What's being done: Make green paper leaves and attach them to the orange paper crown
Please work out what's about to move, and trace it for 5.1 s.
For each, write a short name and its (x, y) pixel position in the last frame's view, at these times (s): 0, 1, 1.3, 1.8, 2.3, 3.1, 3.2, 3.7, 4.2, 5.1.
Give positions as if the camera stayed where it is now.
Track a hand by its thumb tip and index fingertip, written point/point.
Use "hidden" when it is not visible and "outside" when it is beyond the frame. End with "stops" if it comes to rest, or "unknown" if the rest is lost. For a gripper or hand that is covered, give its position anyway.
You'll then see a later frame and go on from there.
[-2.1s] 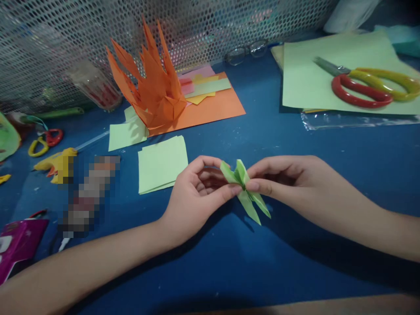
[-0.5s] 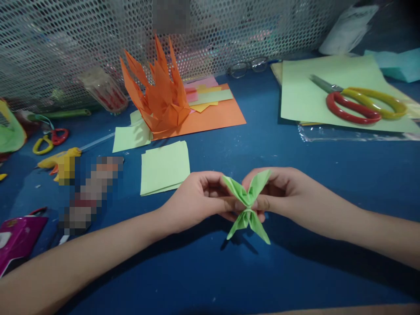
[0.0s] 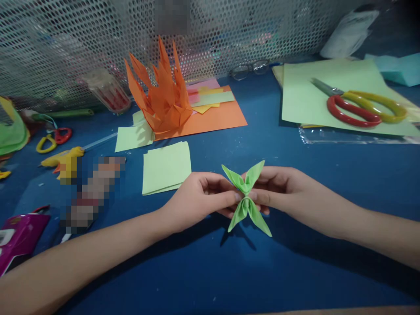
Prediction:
green folded paper leaves: (247, 198) (241, 200) (242, 201) (240, 206) (237, 206) (234, 203) (235, 203) (240, 187) (239, 189) (250, 215)
left hand: (255, 209)/(243, 199) (255, 208)/(237, 190) (252, 206)/(234, 188) (240, 203)/(240, 194) (248, 239)/(238, 194) (234, 214)/(231, 191) (233, 214)/(234, 191) (246, 203)/(241, 184) (252, 204)/(236, 194) (252, 218)/(249, 219)
right hand: (239, 203)/(235, 196) (238, 196)/(239, 185) (239, 201)/(244, 190) (242, 198)/(242, 196) (244, 197)/(243, 197) (242, 193)/(242, 195) (242, 189)/(243, 193) (247, 185)/(251, 172) (248, 185)/(258, 179) (261, 210)/(259, 203)

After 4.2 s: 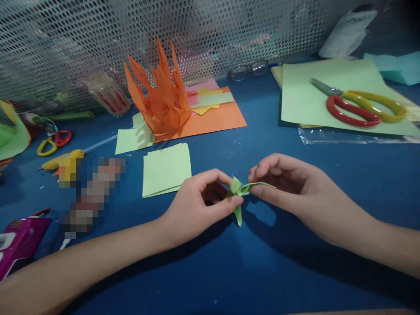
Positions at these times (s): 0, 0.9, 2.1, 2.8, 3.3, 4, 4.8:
green folded paper leaves: (239, 192) (250, 219) (240, 206) (243, 219) (243, 219) (243, 217) (238, 211)
left hand: (252, 207)/(237, 197) (252, 221)/(250, 222) (260, 235)/(241, 203) (256, 225)/(247, 204) (255, 226)/(244, 203) (255, 222)/(247, 197) (251, 234)/(240, 204)
right hand: (248, 188)/(258, 182) (261, 213)/(259, 207) (244, 210)/(250, 196) (268, 209)/(258, 221) (254, 217)/(260, 217) (256, 216)/(258, 214) (249, 213)/(249, 216)

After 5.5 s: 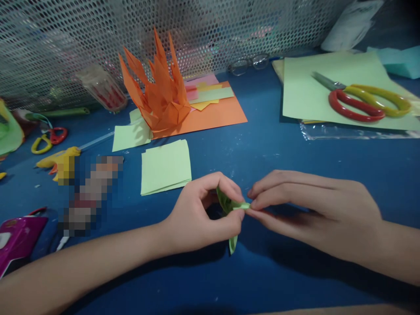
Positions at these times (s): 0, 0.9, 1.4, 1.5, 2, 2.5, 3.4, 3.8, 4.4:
green folded paper leaves: (235, 207) (233, 210) (236, 193) (236, 192) (238, 195) (240, 196) (241, 189) (239, 184) (251, 200)
left hand: (247, 219)/(238, 209) (249, 223)/(245, 213) (247, 197)/(242, 179) (249, 198)/(242, 181) (251, 205)/(238, 191) (255, 208)/(241, 188) (252, 206)/(246, 187) (255, 211)/(240, 181) (269, 221)/(252, 203)
right hand: (250, 207)/(254, 216) (260, 209)/(256, 217) (254, 188)/(260, 197) (254, 187)/(256, 195) (256, 189)/(252, 198) (255, 190)/(254, 197) (253, 175)/(254, 176) (243, 219)/(255, 178) (248, 200)/(253, 175)

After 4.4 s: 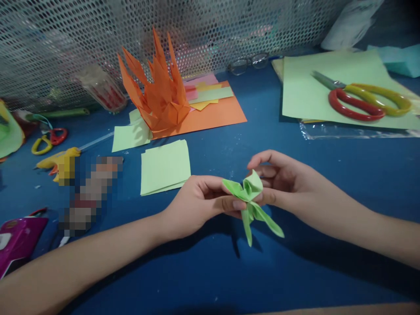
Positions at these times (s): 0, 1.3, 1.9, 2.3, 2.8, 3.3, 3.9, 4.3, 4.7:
green folded paper leaves: (249, 199) (245, 198) (246, 197) (245, 197) (244, 199) (244, 201) (237, 190) (242, 198) (245, 204)
left hand: (266, 221)/(249, 203) (257, 203)/(240, 192) (272, 211)/(243, 195) (270, 216)/(242, 196) (268, 218)/(242, 199) (268, 219)/(240, 200) (248, 200)/(233, 191) (262, 220)/(238, 200) (261, 225)/(242, 206)
right hand: (246, 200)/(251, 175) (252, 201)/(247, 182) (254, 203)/(251, 172) (250, 199)/(245, 175) (249, 199)/(248, 187) (250, 202)/(249, 188) (255, 203)/(240, 171) (265, 205)/(237, 165) (261, 210)/(235, 181)

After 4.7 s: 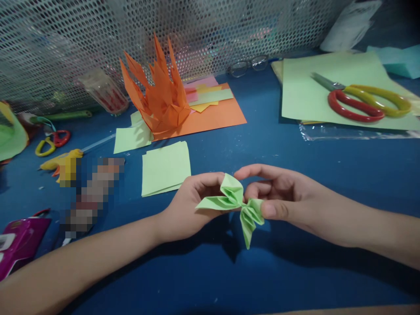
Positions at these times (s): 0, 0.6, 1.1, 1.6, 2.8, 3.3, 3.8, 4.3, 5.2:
green folded paper leaves: (241, 205) (234, 202) (234, 211) (237, 216) (243, 222) (243, 218) (246, 226) (244, 225) (250, 233)
left hand: (257, 225)/(239, 207) (251, 213)/(230, 206) (251, 217)/(234, 213) (256, 231)/(235, 217) (261, 240)/(233, 222) (263, 246)/(232, 219) (260, 240)/(243, 224) (254, 235)/(246, 219) (262, 234)/(244, 230)
right hand: (256, 211)/(232, 183) (266, 211)/(271, 207) (271, 236)/(283, 241) (280, 227)/(286, 257) (272, 249)/(263, 232) (278, 217)/(268, 216) (279, 240)/(271, 258) (275, 232)/(271, 246) (275, 227)/(318, 237)

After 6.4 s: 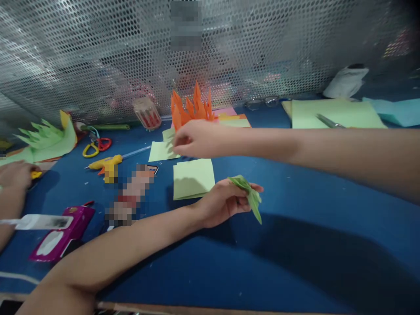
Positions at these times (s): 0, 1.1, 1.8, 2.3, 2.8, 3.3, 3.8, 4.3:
green folded paper leaves: (250, 194) (307, 270) hidden (250, 210) (223, 191) (224, 194) (241, 196) (235, 196)
yellow hot glue gun: (108, 165) (39, 102) (284, 141) (266, 158) (251, 172) (287, 190) (304, 154) (317, 175)
orange paper crown: (193, 110) (193, 110) (225, 125) (233, 126) (263, 127) stops
left hand: (251, 193)/(255, 190) (313, 286)/(294, 268) unknown
right hand: (169, 144)/(176, 153) outside/(8, 162) (298, 193)/(289, 176) unknown

